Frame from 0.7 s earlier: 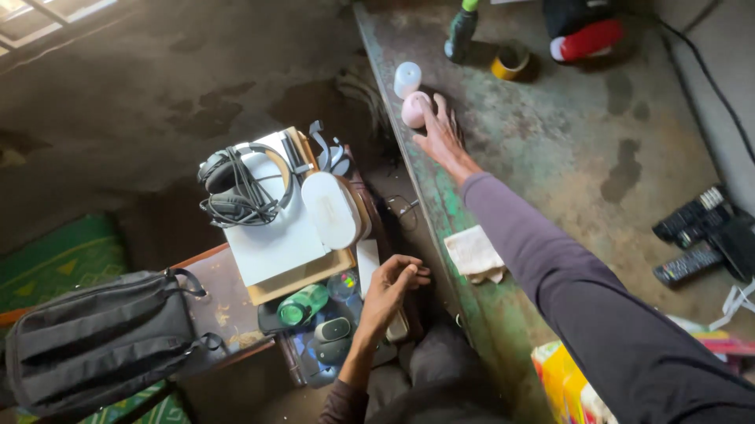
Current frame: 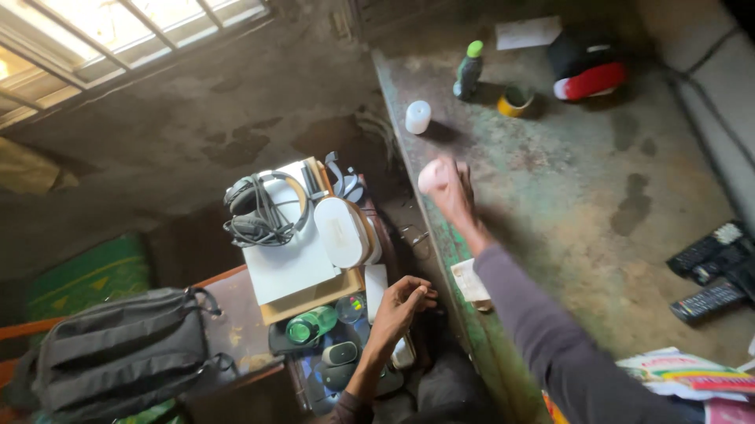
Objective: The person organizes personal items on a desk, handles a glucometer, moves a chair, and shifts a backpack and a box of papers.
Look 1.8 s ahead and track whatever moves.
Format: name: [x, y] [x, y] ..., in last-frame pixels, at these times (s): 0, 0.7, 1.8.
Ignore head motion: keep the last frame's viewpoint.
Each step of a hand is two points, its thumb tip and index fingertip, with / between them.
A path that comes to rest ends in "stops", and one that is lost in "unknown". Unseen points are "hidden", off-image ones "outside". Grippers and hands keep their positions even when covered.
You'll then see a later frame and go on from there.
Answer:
small pink round container: [433, 178] [417, 423] outside
left hand: [424, 287]/[429, 287] [420, 422]/[419, 398] outside
right hand: [433, 185]/[438, 159] outside/[428, 414] outside

